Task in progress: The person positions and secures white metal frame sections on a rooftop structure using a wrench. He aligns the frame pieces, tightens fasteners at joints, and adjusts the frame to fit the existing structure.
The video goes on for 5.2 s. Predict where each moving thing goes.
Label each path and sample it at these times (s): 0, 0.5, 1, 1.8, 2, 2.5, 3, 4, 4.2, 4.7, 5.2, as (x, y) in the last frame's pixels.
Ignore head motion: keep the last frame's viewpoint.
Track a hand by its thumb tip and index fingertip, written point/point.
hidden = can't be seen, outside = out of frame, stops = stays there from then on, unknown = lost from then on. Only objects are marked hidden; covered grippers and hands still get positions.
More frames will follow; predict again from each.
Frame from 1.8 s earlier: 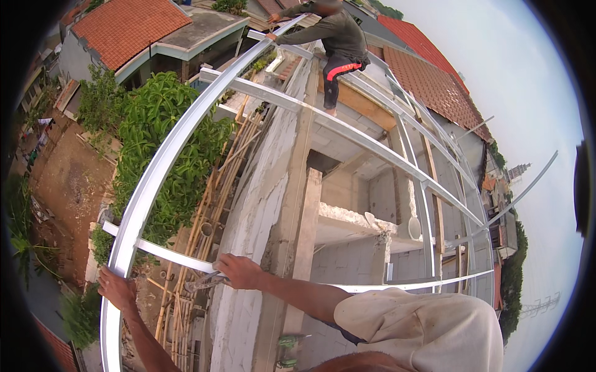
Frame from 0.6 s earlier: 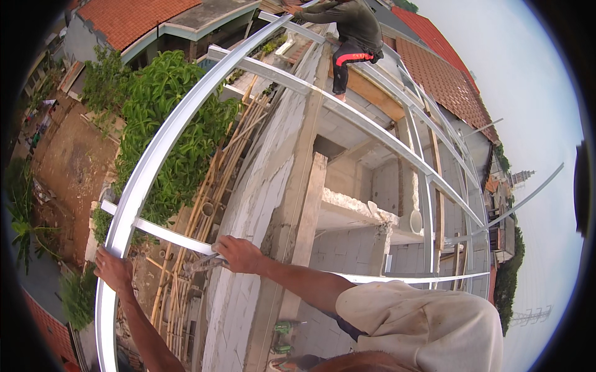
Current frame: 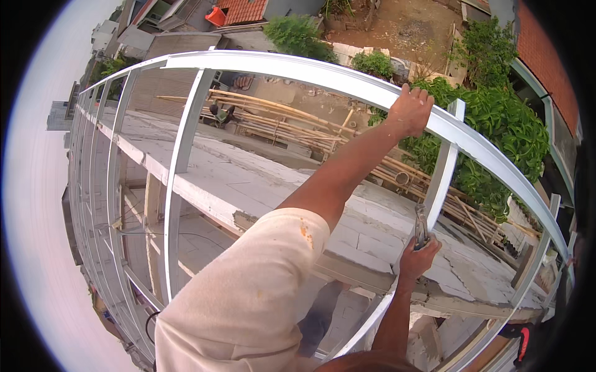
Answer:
long white metal channel beam: (466, 138) (445, 130) (464, 136) (513, 171) (517, 173) (519, 173) (520, 173) (519, 177) (515, 166) (468, 141) (464, 137)
metal locking pliers: (421, 226) (422, 231) (422, 226) (441, 221) (440, 221) (444, 223) (443, 222) (441, 224) (438, 223) (422, 227) (422, 226)
left hand: (419, 120)/(425, 103) (416, 124)/(419, 104) (413, 124)/(419, 102) (431, 117)/(445, 100) (431, 117)/(445, 99) (431, 116)/(447, 100) (431, 119)/(446, 100) (434, 121)/(449, 104) (429, 120)/(443, 104) (414, 122)/(420, 103) (414, 119)/(418, 103)
right hand: (417, 239)/(434, 233) (415, 239)/(432, 236) (416, 235)/(433, 232) (436, 239)/(450, 233) (434, 239)/(449, 234) (437, 240)/(453, 235) (436, 239)/(451, 234) (434, 240)/(450, 235) (434, 238)/(449, 232) (415, 236)/(432, 232) (415, 234)/(432, 230)

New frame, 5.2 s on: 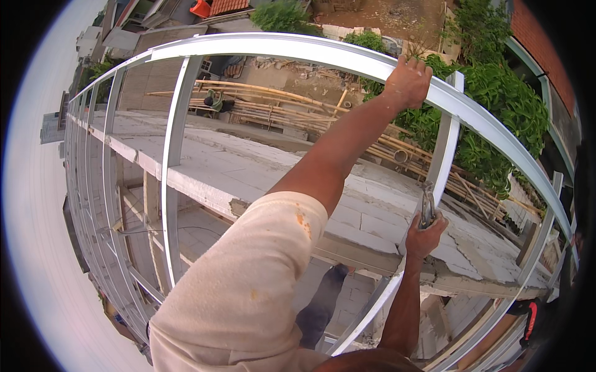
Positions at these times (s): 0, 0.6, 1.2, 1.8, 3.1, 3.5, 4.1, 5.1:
long white metal channel beam: (470, 113) (473, 115) (471, 116) (456, 102) hidden hidden (471, 118) (406, 84)
metal locking pliers: (426, 206) (427, 207) (426, 207) (425, 186) (415, 278) (410, 273) hidden (396, 278)
right hand: (419, 215)/(437, 211) (419, 215)/(438, 212) (418, 216)/(437, 213) (427, 212)/(444, 208) (412, 275)/(412, 281) (406, 273)/(408, 278) (443, 241)/(456, 238) (428, 113)/(437, 108)

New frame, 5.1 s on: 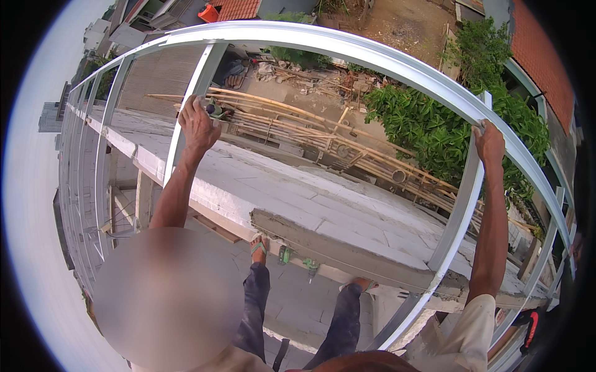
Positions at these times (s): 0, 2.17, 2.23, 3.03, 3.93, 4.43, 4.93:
long white metal channel beam: (456, 98) (264, 38) (262, 34) (214, 48) (222, 48) (202, 53) (183, 45)
left hand: (218, 119)/(202, 94) (163, 144)/(158, 135) (165, 145)/(160, 136) (158, 137)/(155, 129) (161, 136)/(158, 127) (160, 136)/(158, 127) (151, 138)/(151, 126)
right hand: (475, 127)/(482, 124) (255, 49)/(252, 35) (250, 49)/(248, 35) (206, 50)/(208, 43) (204, 68)/(210, 48) (197, 72)/(198, 45) (178, 80)/(184, 44)

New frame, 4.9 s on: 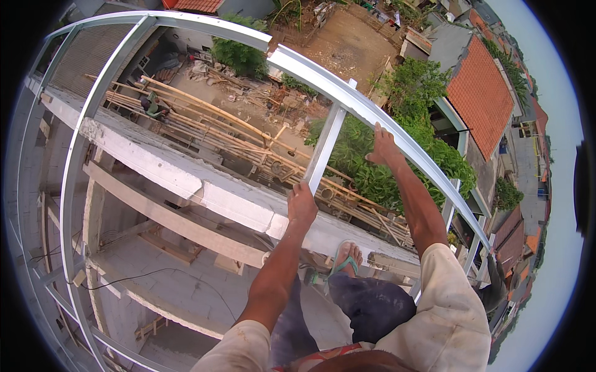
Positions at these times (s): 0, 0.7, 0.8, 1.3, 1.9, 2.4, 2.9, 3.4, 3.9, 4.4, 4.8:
long white metal channel beam: (410, 149) (413, 156) (417, 158) (434, 166) (432, 152) (417, 138) (402, 127) (410, 130) (414, 130) (391, 116) (372, 100)
left hand: (310, 202)/(303, 185) (269, 304)/(260, 287) (269, 304)/(259, 286) (263, 289)/(254, 277) (197, 149)/(163, 156) (198, 146)/(164, 157) (193, 146)/(162, 150) (197, 145)/(164, 147) (185, 135)/(156, 150) (169, 130)/(138, 141) (166, 131)/(135, 142)
right hand: (368, 157)/(379, 123) (367, 160)/(380, 125) (369, 161)/(382, 127) (365, 159)/(381, 130) (386, 134)/(383, 129) (378, 128)/(376, 124) (379, 127)/(377, 121) (377, 125)/(375, 120) (375, 122)/(373, 119) (365, 119)/(365, 115) (325, 90)/(325, 87)

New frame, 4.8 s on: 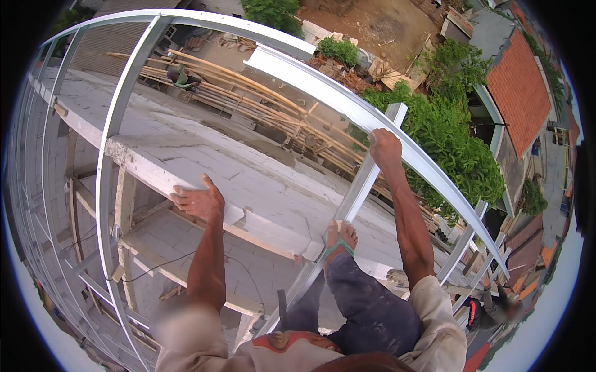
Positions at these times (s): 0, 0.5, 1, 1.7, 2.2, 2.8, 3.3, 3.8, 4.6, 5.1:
long white metal channel beam: (419, 161) (418, 149) (408, 152) (388, 155) (380, 142) (383, 130) (387, 131) (402, 139) (439, 164) (440, 164)
left hand: (204, 175)/(174, 188) (203, 176)/(171, 188) (198, 176)/(167, 188) (195, 178)/(164, 189) (193, 176)/(163, 187) (195, 173)/(164, 183) (197, 174)/(166, 183) (197, 175)/(167, 185) (217, 171)/(184, 184) (217, 169)/(184, 181)
right hand: (374, 138)/(374, 135) (372, 126)/(376, 124) (364, 133)/(369, 130) (357, 140)/(358, 136) (348, 131)/(358, 107) (353, 122)/(361, 90) (354, 121)/(362, 95) (354, 115)/(362, 88) (372, 120)/(377, 96) (371, 120)/(389, 87)

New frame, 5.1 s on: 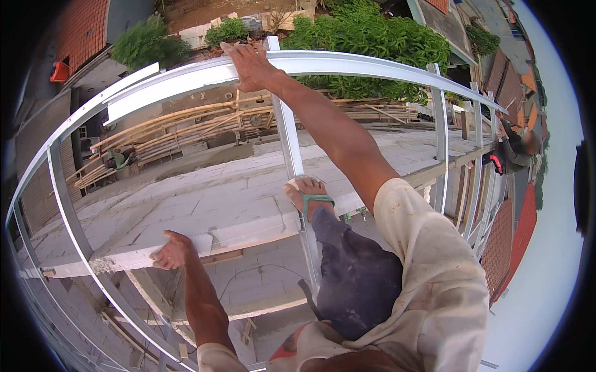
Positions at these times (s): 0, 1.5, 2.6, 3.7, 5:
long white metal channel beam: (340, 63) (389, 70) (341, 78) (314, 81) (317, 113)
left hand: (165, 229)/(152, 258) (177, 227)/(171, 241) (166, 245)/(152, 269) (157, 247)/(142, 270) (167, 258)/(154, 281)
right hand: (237, 83)/(224, 44) (313, 74)/(312, 50) (295, 89)/(283, 59) (285, 103)/(274, 67) (276, 125)/(270, 89)

